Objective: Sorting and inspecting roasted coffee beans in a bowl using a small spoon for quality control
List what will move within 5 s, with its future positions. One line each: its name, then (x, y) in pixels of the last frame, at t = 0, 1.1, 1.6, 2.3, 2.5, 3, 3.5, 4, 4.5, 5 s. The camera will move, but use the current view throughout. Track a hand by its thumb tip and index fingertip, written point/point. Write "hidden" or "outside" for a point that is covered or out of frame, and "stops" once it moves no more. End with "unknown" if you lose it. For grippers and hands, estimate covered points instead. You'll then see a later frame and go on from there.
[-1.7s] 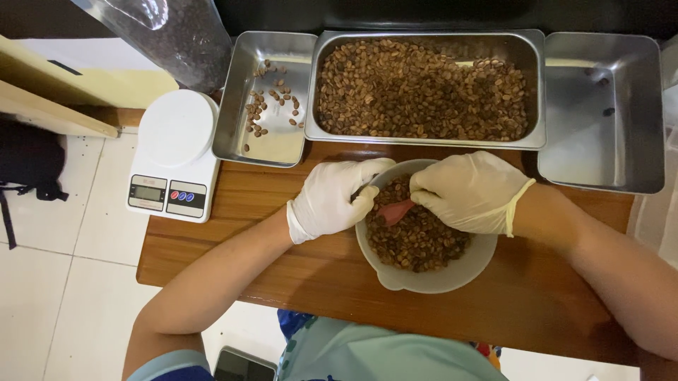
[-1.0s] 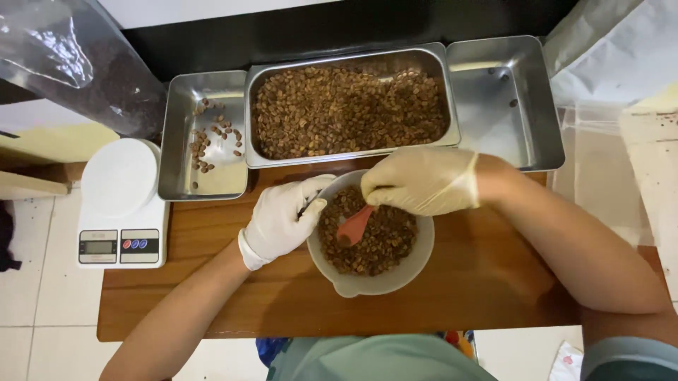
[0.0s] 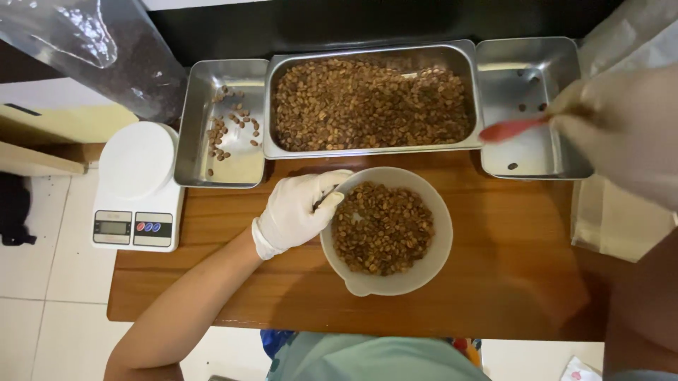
small red spoon: (513, 129) (421, 242) (408, 189) (385, 205) (384, 202) (379, 203) (375, 203) (376, 205) (372, 209) (400, 185)
right hand: (559, 116)/(553, 121) (448, 215)/(433, 236) (437, 180)/(460, 201) (412, 190)/(425, 195) (427, 187)/(421, 192) (423, 184)/(413, 187) (416, 179)/(402, 180) (411, 188)/(399, 188) (405, 187)/(390, 185) (425, 168)/(442, 175)

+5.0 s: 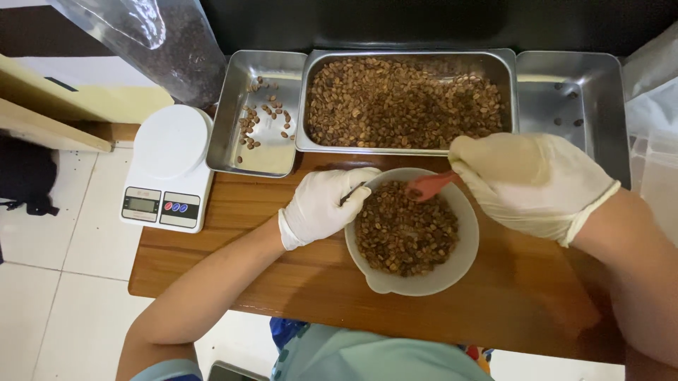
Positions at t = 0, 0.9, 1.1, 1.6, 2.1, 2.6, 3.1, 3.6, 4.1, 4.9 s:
small red spoon: (430, 186) (415, 214) (414, 215) (411, 222) (469, 165) (626, 68) (503, 137) (438, 213) (436, 207) (432, 196)
right hand: (458, 171)/(474, 179) (435, 190)/(443, 197) (436, 193)/(445, 200) (432, 202)/(446, 207) (520, 142)/(510, 155) (667, 73)/(636, 71) (549, 131)/(536, 122) (479, 216)/(470, 207) (432, 219)/(402, 197) (473, 187)/(463, 194)

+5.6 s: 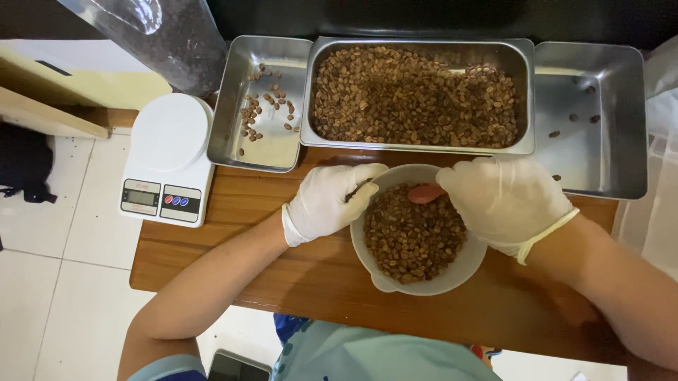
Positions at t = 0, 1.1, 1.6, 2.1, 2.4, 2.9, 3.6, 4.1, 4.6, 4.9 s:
small red spoon: (426, 194) (414, 198) (573, 99) (636, 63) (491, 164) (409, 195) (398, 201) (389, 203) (391, 205) (423, 186)
right hand: (464, 187)/(460, 191) (462, 170)/(464, 169) (628, 94)/(607, 96) (668, 108)/(666, 93) (553, 157)/(519, 159) (448, 188)/(435, 197) (421, 198)/(424, 193) (422, 190)/(410, 185) (410, 187)/(406, 189) (461, 164)/(439, 167)

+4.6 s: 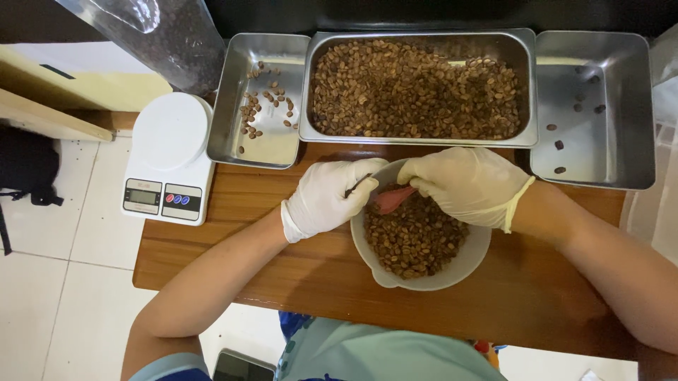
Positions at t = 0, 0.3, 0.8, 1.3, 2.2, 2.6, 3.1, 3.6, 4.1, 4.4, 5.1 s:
small red spoon: (393, 199) (425, 178) (564, 107) outside (389, 194) (385, 196) (387, 202) (387, 202) (391, 197) (386, 200) (383, 207)
right hand: (412, 180)/(408, 182) (464, 155)/(441, 159) (610, 102)/(575, 91) (625, 81)/(608, 73) (421, 181)/(415, 189) (409, 183)/(418, 186) (404, 187)/(415, 189) (406, 186)/(406, 181) (408, 184)/(414, 181) (405, 187)/(410, 186) (394, 186)/(400, 190)

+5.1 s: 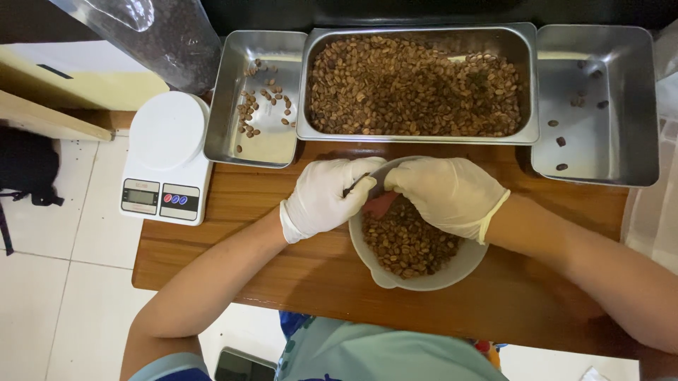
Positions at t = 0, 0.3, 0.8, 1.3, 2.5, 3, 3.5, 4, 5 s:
small red spoon: (380, 205) (390, 202) hidden hidden (413, 176) (428, 163) (432, 152) (398, 196) (425, 162)
white spouted bowl of coffee beans: (418, 224) (419, 224) (420, 222) (421, 223) (412, 227) (412, 219) (412, 209) (417, 213) (415, 218)
left hand: (372, 176)/(382, 170) (371, 175)/(381, 170) (372, 177)/(388, 166) (373, 177)/(392, 164) (353, 184)/(366, 169) (350, 200)/(385, 152) (350, 191)/(379, 146) (351, 205)/(386, 151) (361, 196)/(389, 157)
right hand: (391, 185)/(398, 188) (410, 178)/(397, 186) unknown

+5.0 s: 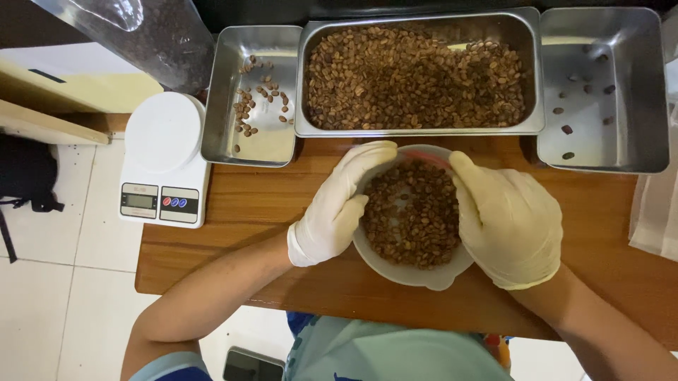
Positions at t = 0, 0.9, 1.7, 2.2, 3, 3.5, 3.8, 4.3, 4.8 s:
small red spoon: (426, 158) (415, 189) (410, 188) (408, 195) (440, 176) (600, 76) (671, 41) (406, 174) (397, 173)
white spouted bowl of coffee beans: (417, 216) (417, 237) (419, 237) (421, 241) (422, 237) (423, 236) (422, 234) (415, 215) (418, 226)
left hand: (362, 196)/(389, 155) (357, 212)/(402, 166) (356, 210)/(402, 166) (359, 213)/(405, 172) (361, 204)/(400, 165) (367, 198)/(396, 166) (369, 195)/(394, 158) (355, 192)/(383, 148) (364, 194)/(393, 154)
right hand: (466, 176)/(453, 157) (463, 188)/(438, 178) (448, 181)/(435, 184) (445, 188)/(441, 198) (485, 172)/(477, 185) (638, 108)/(645, 77) (669, 88)/outside (462, 172)/(442, 167) (454, 183)/(424, 174)

